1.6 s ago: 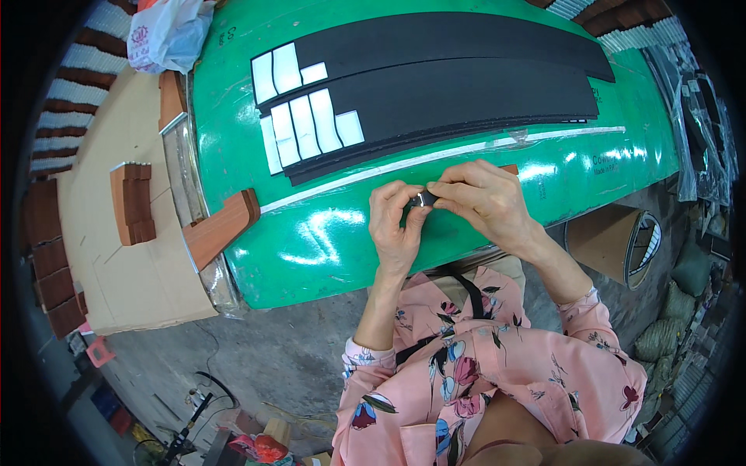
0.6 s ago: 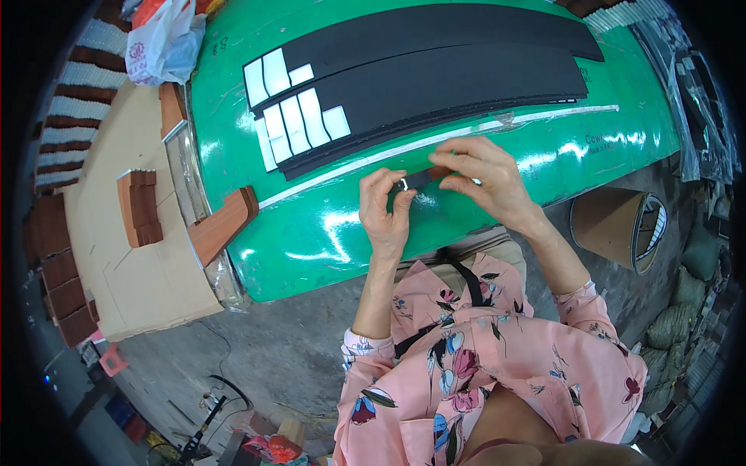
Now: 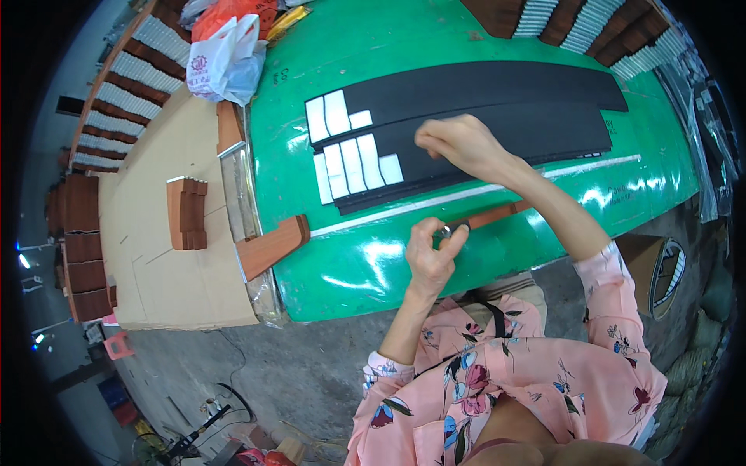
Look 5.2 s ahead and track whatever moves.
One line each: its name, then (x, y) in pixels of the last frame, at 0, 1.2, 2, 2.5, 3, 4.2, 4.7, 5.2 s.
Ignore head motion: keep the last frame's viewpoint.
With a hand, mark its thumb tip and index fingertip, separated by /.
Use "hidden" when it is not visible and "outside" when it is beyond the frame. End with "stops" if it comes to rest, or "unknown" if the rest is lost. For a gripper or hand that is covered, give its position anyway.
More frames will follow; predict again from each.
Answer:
brown wooden panel with metal edge: (488, 217) (492, 217) (472, 227) (467, 228) (467, 229) (474, 228) (470, 190) (460, 181)
small black foam pad: (459, 225) (461, 224) (422, 230) (424, 236) (425, 237) (430, 224) (432, 170) hidden
small black foam pad: hidden (392, 93) (518, 228) (507, 228) (506, 229) (496, 222) (512, 174) hidden
left hand: (446, 240)/(464, 228) (457, 238)/(467, 228) (484, 249)/(490, 231) (483, 249)/(493, 232) (484, 249)/(493, 234) (484, 242)/(504, 225) (401, 274)/(393, 256) (258, 251)/(243, 249)
right hand: (424, 145)/(425, 141) (394, 83)/(390, 89) (522, 237)/(523, 219) (516, 237)/(517, 222) (515, 237)/(515, 222) (518, 229)/(518, 216) (510, 186)/(510, 170) (530, 182)/(533, 161)

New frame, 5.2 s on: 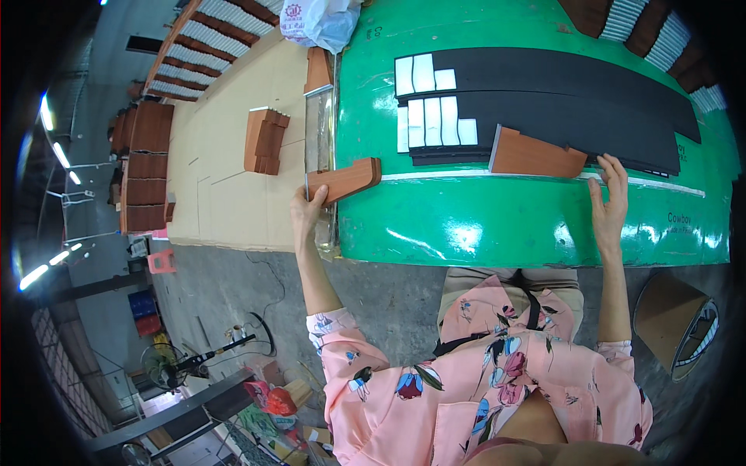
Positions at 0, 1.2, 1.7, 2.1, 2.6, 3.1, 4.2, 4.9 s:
brown wooden panel with metal edge: (344, 181) (540, 212) (540, 212) (531, 208) (541, 215) stops
small black foam pad: hidden hidden (467, 108) (509, 167) (505, 219) (503, 217) hidden hidden
left hand: (325, 188)/(311, 185) (501, 220)/(497, 205) (500, 221)/(497, 205) (502, 220)/(495, 202) (506, 224)/(500, 208) (507, 223)/(500, 208) (500, 216)/(504, 206) (501, 234)/(516, 222)
right hand: (594, 179)/(600, 158) (473, 117)/(475, 109) (473, 109)/(477, 105) (514, 171)/(508, 163) (514, 229)/(512, 212) (513, 226)/(508, 210) (521, 224)/(518, 203) (451, 70)/(453, 65)

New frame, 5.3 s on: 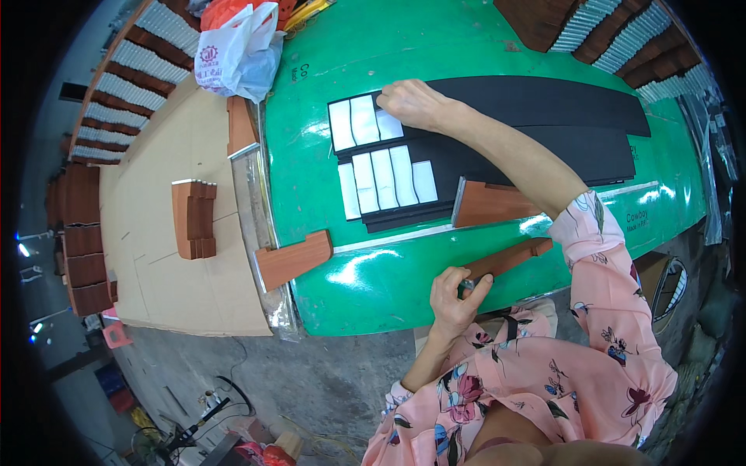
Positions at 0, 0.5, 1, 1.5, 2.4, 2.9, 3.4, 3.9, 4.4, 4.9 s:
brown wooden panel with metal edge: (507, 259) (504, 260) (485, 259) (480, 261) (478, 261) (478, 261) (481, 257) (483, 262) (495, 234) (491, 230)
small black foam pad: hidden (464, 262) (439, 262) (436, 266) (436, 269) (435, 267) (435, 258) (442, 258) (455, 202) (453, 194)
small black foam pad: (379, 100) (520, 165) (538, 258) (528, 259) (526, 259) (525, 259) (525, 250) (529, 234) (533, 217) (527, 206)
left hand: (476, 283)/(488, 278) (455, 271)/(465, 263) (502, 277)/(508, 262) (500, 272)/(505, 261) (498, 273)/(505, 262) (499, 272)/(505, 263) (496, 267)/(510, 254) (499, 267)/(514, 254) (316, 281)/(296, 272) (273, 264)/(255, 253)
right hand: (392, 105)/(392, 104) (523, 166)/(507, 159) (537, 264)/(539, 248) (530, 267)/(533, 254) (528, 266)/(532, 254) (529, 264)/(531, 255) (540, 255)/(540, 234) (528, 265)/(528, 255) (531, 223)/(533, 212) (517, 224)/(531, 201)

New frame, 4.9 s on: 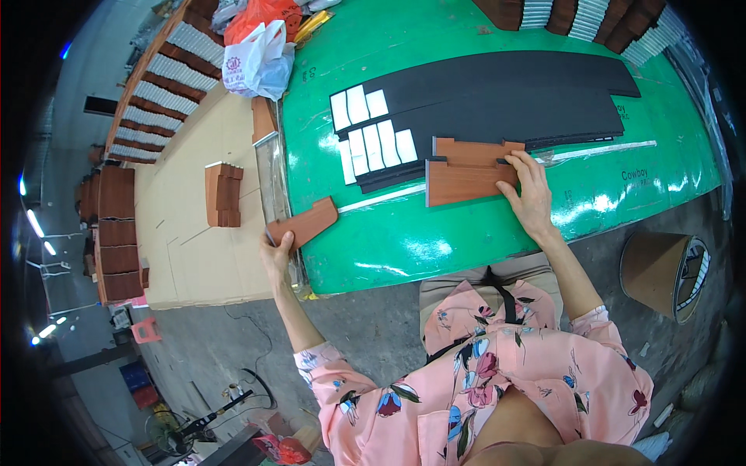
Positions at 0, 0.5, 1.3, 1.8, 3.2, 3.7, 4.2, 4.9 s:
brown wooden panel with metal edge: (303, 225) (418, 231) (481, 199) stops
small black foam pad: (438, 158) (455, 161) (449, 150) stops
small black foam pad: (504, 161) (522, 167) hidden hidden (516, 154) stops
small black foam pad: hidden hidden hidden (417, 98) (447, 213) (447, 213) (453, 209) (443, 209)
left hand: (290, 231)/(275, 223) (389, 256)/(378, 244) (457, 219)/(445, 200) (454, 217)/(444, 198) (451, 219)/(441, 206) unknown
right hand: (503, 183)/(511, 158) (510, 189)/(515, 166) (414, 124)/(414, 120) (418, 92)/(417, 99) (458, 220)/(450, 205) (458, 221)/(450, 205) (471, 210)/(466, 188) (465, 217)/(456, 201)

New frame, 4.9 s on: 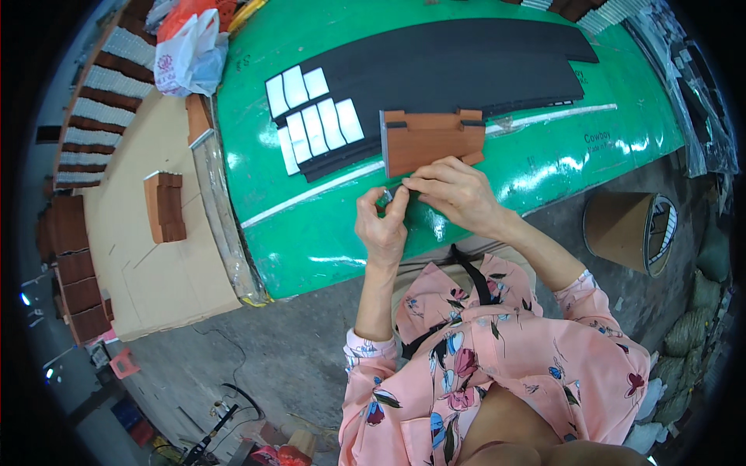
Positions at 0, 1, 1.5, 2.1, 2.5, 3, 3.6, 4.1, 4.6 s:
brown wooden panel with metal edge: (435, 176) (434, 175) (438, 178) (423, 189) stops
small black foam pad: hidden (303, 66) (354, 53) (492, 171) (481, 170) (478, 171) (478, 172) (488, 171) (488, 171)
left hand: (394, 199)/(407, 187) (409, 207)/(420, 193) (397, 204)/(407, 193) (449, 198)/(456, 182) (447, 200)/(455, 183) unknown
right hand: (423, 196)/(412, 180) (321, 71)/(321, 69) (352, 49)/(347, 59) (486, 184)/(484, 168) (480, 188)/(479, 172) (480, 188)/(477, 174) (484, 186)/(477, 164) (484, 184)/(483, 168) (482, 188)/(481, 171)

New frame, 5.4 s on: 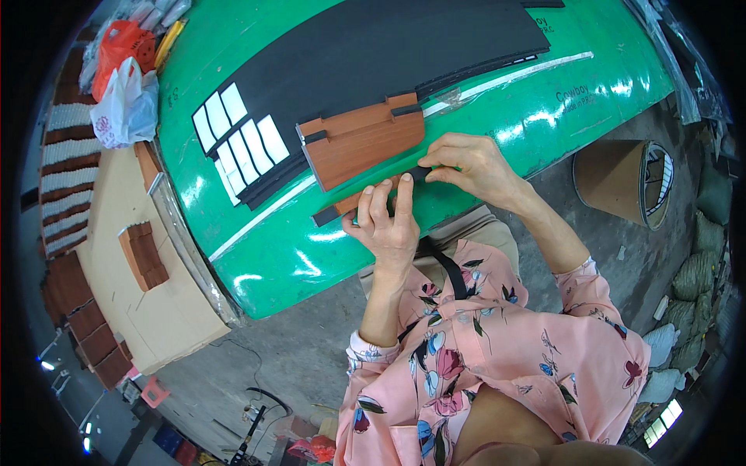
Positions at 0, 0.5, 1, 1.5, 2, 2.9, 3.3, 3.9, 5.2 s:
brown wooden panel with metal edge: (358, 200) (358, 202) (359, 199) (373, 164) (362, 168) stops
brown wooden panel with metal edge: (131, 259) (131, 259) (131, 259) (131, 259) (135, 259) (349, 211) (378, 196) (400, 188) (375, 190)
small black foam pad: (325, 216) (327, 217) (325, 214) (314, 159) (308, 171) stops
small black foam pad: (420, 174) (420, 174) (399, 181) (418, 131) (406, 131) (406, 131) (406, 131) hidden hidden
left hand: (396, 198)/(406, 178) (395, 199)/(405, 179) (402, 194)/(408, 178) (285, 253)/(261, 244) (145, 271)/(127, 279) (379, 238)/(363, 211) (358, 213)/(341, 197) (373, 207)/(353, 193) (347, 214)/(331, 206)
right hand: (431, 178)/(425, 162) (429, 182)/(424, 163) (438, 180)/(420, 164) (438, 129)/(434, 116) (452, 125)/(451, 108) (401, 215)/(388, 197) (423, 171)/(415, 160) (281, 108)/(275, 101) (332, 152)/(320, 149)

